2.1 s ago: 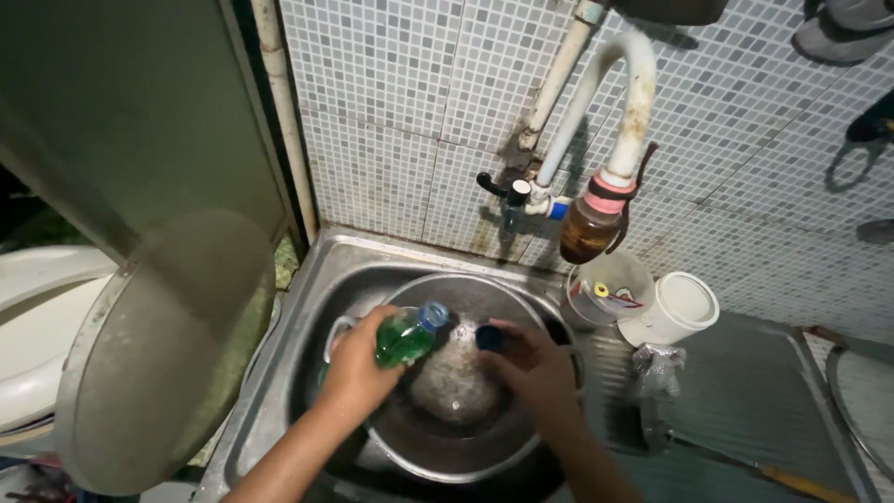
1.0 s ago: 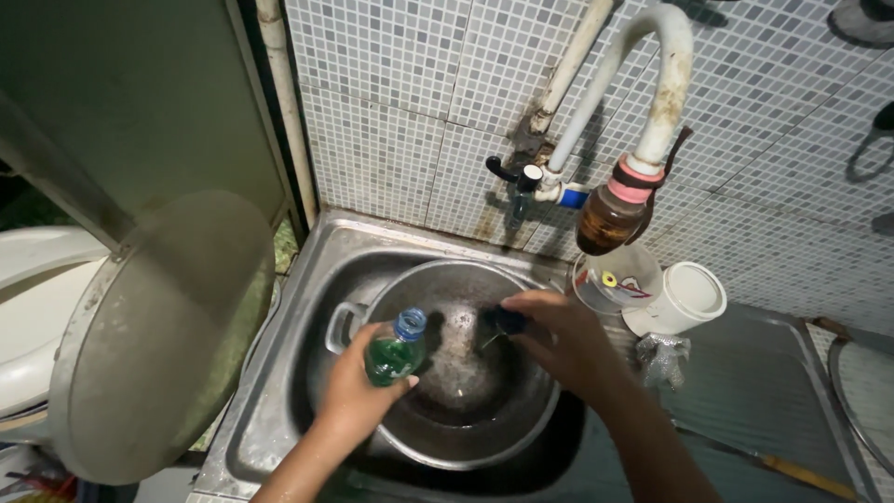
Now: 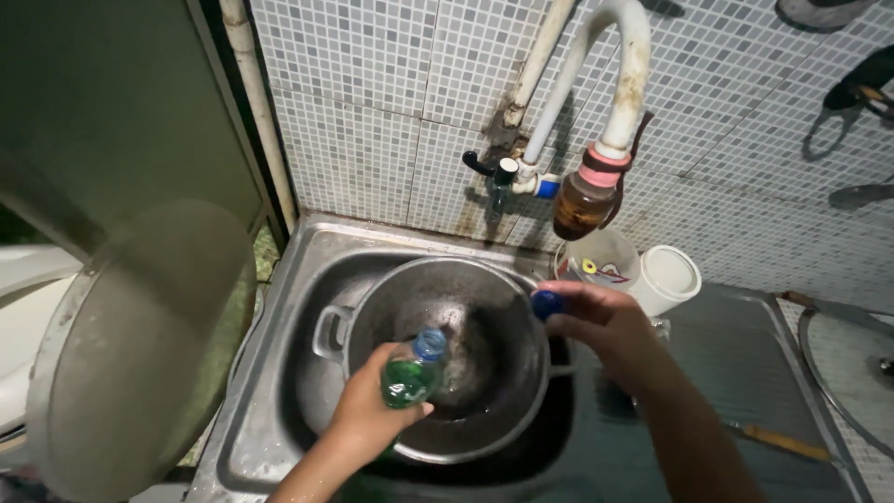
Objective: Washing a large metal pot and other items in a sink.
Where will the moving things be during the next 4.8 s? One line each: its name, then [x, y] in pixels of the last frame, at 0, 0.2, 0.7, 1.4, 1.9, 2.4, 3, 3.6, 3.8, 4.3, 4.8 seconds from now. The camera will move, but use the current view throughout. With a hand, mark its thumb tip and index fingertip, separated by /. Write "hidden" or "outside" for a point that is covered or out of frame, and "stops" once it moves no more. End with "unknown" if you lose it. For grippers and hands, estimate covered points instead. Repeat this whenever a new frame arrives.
plastic bottle of green dish soap: [409, 377] [431, 393] [504, 449] [751, 460] [752, 443] stops
blue bottle cap: [546, 303] [567, 302] [631, 353] [827, 365] [762, 348] [613, 355] [536, 353] [521, 335] [531, 328] [532, 334] [498, 358]
yellow sponge: hidden hidden hidden hidden hidden hidden hidden hidden hidden [659, 254] [531, 302]
left hand: [429, 410]/[411, 355] [454, 430]/[439, 367] [543, 490]/[530, 420] outside/[784, 438] [763, 453]/[739, 401] [614, 360]/[608, 334] [542, 365]/[530, 347] [521, 340]/[513, 330] [530, 332]/[521, 319] [532, 334]/[523, 323] [494, 358]/[489, 350]
right hand: [553, 324]/[544, 293] [573, 320]/[561, 288] [643, 378]/[632, 336] [840, 392]/[840, 358] [779, 374]/[771, 335] [626, 371]/[629, 343] [679, 231]/[674, 222] [651, 240]/[651, 231] [648, 270]/[651, 261] [674, 269]/[662, 245] [529, 313]/[531, 300]

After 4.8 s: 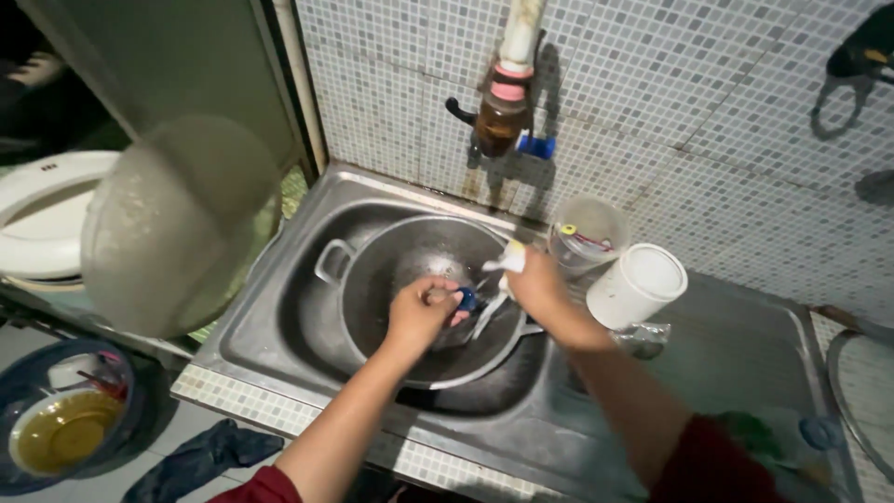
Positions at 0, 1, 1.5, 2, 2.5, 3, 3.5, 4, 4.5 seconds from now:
blue bottle cap: [465, 299] [491, 315] [544, 349] [572, 391] [619, 430] stops
yellow sponge: [513, 258] [523, 327] [575, 345] [636, 350] [674, 352] [721, 339] [769, 354] [758, 330] [469, 259]
metal spatula with wooden handle: [676, 401] [676, 401] [676, 401] [676, 401] [676, 401] [676, 401] [837, 370] [855, 278] [484, 265]
left hand: [458, 296]/[457, 290] [484, 309]/[487, 303] [544, 341]/[543, 335] [578, 385]/[573, 378] [631, 425]/[617, 420] [628, 368]/[623, 375] [656, 370]/[655, 378] [617, 350]/[641, 386] [492, 302]/[539, 326]
right hand: [508, 268]/[514, 258] [536, 329]/[532, 293] [583, 348]/[565, 345] [659, 346]/[624, 343] [688, 348]/[680, 323] [731, 355]/[707, 339] [768, 375]/[748, 354] [766, 348]/[764, 325] [465, 252]/[463, 265]

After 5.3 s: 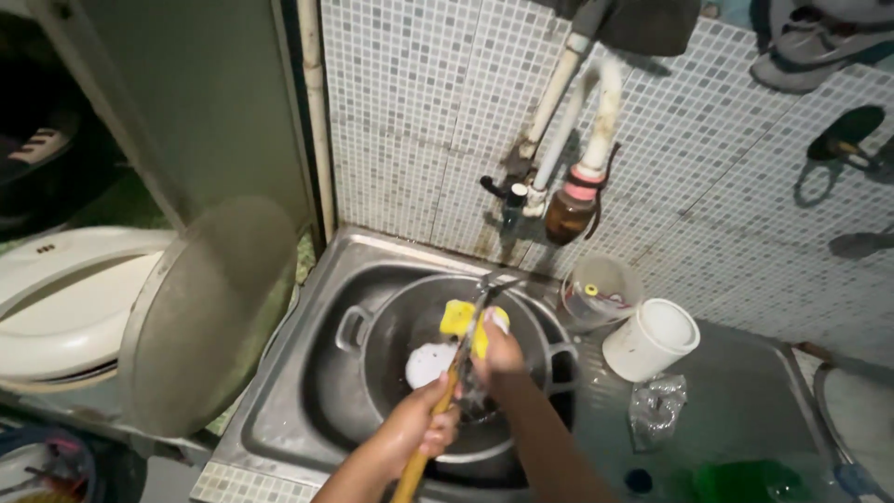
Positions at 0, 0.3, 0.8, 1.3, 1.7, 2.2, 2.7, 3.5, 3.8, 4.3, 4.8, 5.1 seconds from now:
yellow sponge: [469, 323] [528, 326] [489, 331] [487, 333] [502, 332] [517, 311] [510, 304] [501, 358] [534, 336] [499, 350] [500, 330] [516, 308]
metal spatula with wooden handle: [455, 372] [442, 361] [477, 382] [478, 370] [478, 393] [452, 415] [440, 426] [445, 402] [440, 404] [442, 413] [437, 421] [449, 441]
left hand: [443, 375]/[456, 397] [430, 381]/[445, 393] [479, 392]/[474, 381] [475, 377]/[470, 377] [470, 390]/[479, 401] [449, 430]/[445, 410] [435, 441]/[436, 424] [442, 402]/[445, 416] [434, 404]/[439, 419] [434, 416]/[444, 436] [437, 427]/[430, 434] [446, 450]/[440, 450]
right hand: [490, 314]/[470, 316] [531, 315]/[520, 323] [484, 313]/[475, 329] [480, 319]/[465, 320] [513, 306]/[492, 319] [504, 310]/[493, 314] [503, 309]/[505, 301] [498, 347]/[503, 310] [534, 326]/[539, 324] [498, 353]/[488, 334] [497, 322]/[491, 304] [498, 299]/[508, 319]

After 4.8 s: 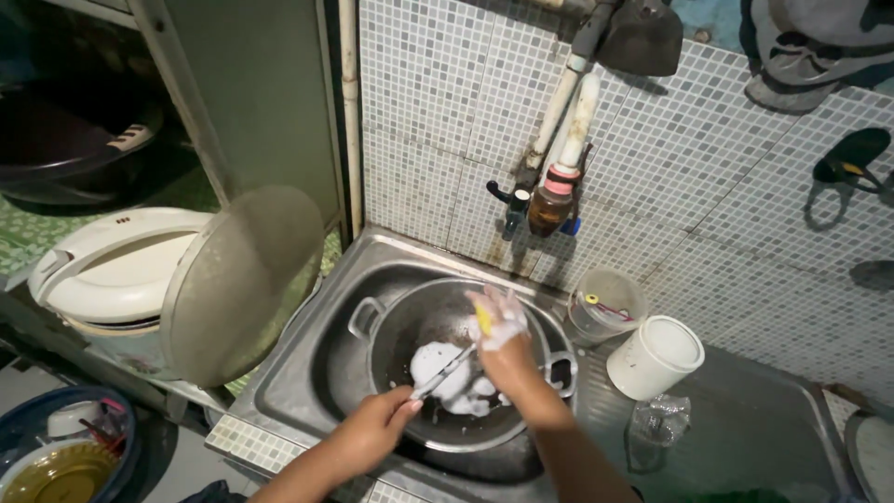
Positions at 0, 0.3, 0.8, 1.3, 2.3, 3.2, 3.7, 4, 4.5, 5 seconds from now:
yellow sponge: [486, 320] [511, 307] [519, 296] [479, 324] [473, 316] [490, 321] [467, 343] [476, 304] [516, 339] [500, 312]
metal spatula with wooden handle: [418, 395] [424, 413] [401, 412] [425, 412] [427, 406] [423, 377] [430, 393] [430, 392] [414, 369] [485, 297]
left hand: [418, 403]/[413, 411] [422, 422]/[419, 424] [404, 423]/[397, 419] [424, 424]/[410, 423] [430, 413]/[428, 406] [422, 386]/[418, 376] [422, 406]/[423, 390] [431, 405]/[428, 389] [415, 373]/[410, 375] [465, 329]/[475, 313]
right hand: [484, 312]/[481, 295] [494, 297]/[504, 317] [508, 291]/[509, 294] [486, 321]/[488, 322] [459, 321]/[459, 286] [478, 317]/[487, 304] [475, 348]/[476, 324] [464, 312]/[464, 284] [523, 330]/[517, 316] [508, 300]/[503, 316]

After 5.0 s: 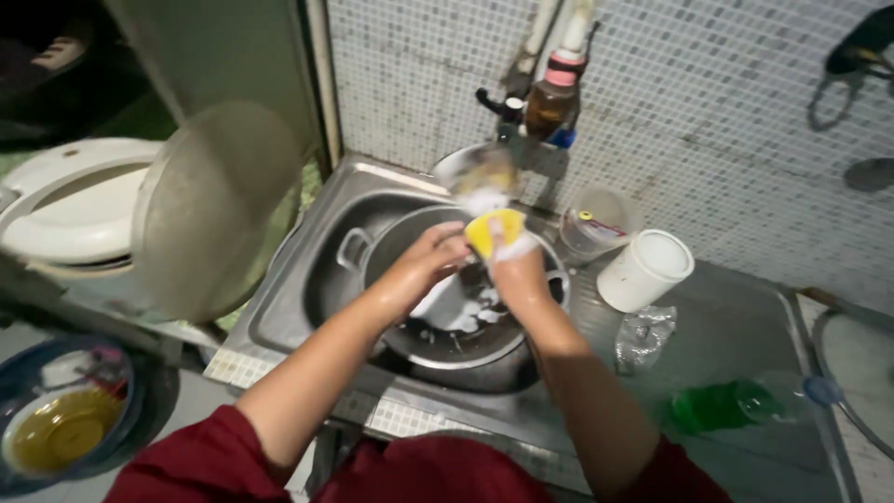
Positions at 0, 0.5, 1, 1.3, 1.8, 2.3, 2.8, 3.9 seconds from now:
yellow sponge: [493, 232] [532, 285] [612, 250] [607, 241] [572, 235] [618, 280] [535, 292] [486, 224]
metal spatula with wooden handle: [478, 217] [558, 293] [639, 255] [612, 244] [497, 266] [484, 253] [501, 275] [503, 295]
left hand: [458, 250]/[467, 233] [428, 222]/[437, 225] [477, 213]/[490, 217] [457, 204]/[467, 204] [454, 224]/[472, 246] [417, 214]/[439, 233] [462, 208]/[477, 234] [450, 225]/[476, 218]
right hand: [501, 218]/[496, 237] [530, 280]/[522, 292] [630, 263]/[611, 230] [607, 246]/[615, 241] [574, 234]/[564, 216] [589, 302]/[603, 290] [512, 314]/[523, 326] [498, 228]/[493, 207]

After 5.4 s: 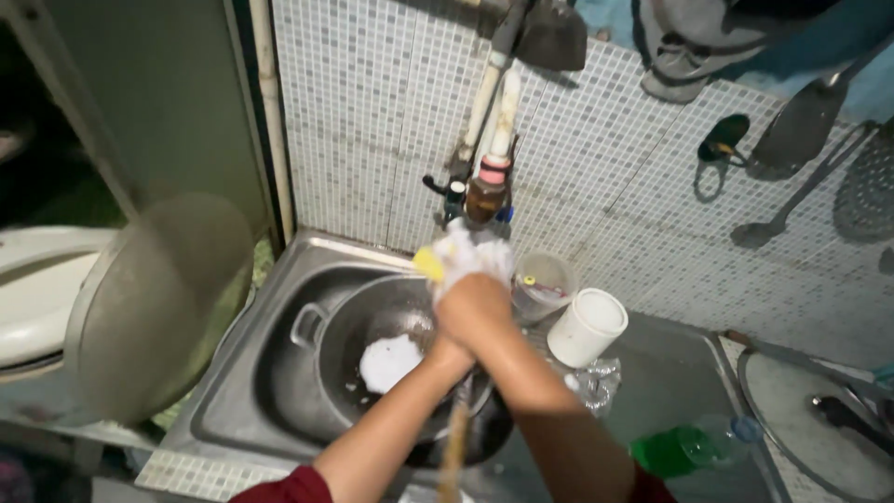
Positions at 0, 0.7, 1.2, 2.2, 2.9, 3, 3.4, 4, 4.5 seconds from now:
yellow sponge: [432, 263] [487, 308] [538, 307] [597, 410] [583, 380] [580, 375] [571, 355] [447, 354] [421, 367]
metal spatula with wooden handle: [462, 391] [492, 362] [602, 291] [645, 395] [654, 400] [646, 398] [653, 422] stops
left hand: [487, 317]/[492, 304] [449, 272]/[456, 270] [440, 267]/[445, 270] [442, 400]/[432, 371] [426, 395]/[412, 359] [420, 391]/[402, 353] [409, 379]/[407, 378] [403, 382]/[409, 372] [347, 339]/[352, 319]
right hand: [435, 273]/[437, 251] [471, 315]/[470, 296] [550, 318]/[532, 303] [615, 413]/[604, 406] [634, 399]/[634, 397] [637, 394]/[639, 395] [571, 368]/[570, 371] [448, 359]/[452, 345] [432, 376]/[429, 345]

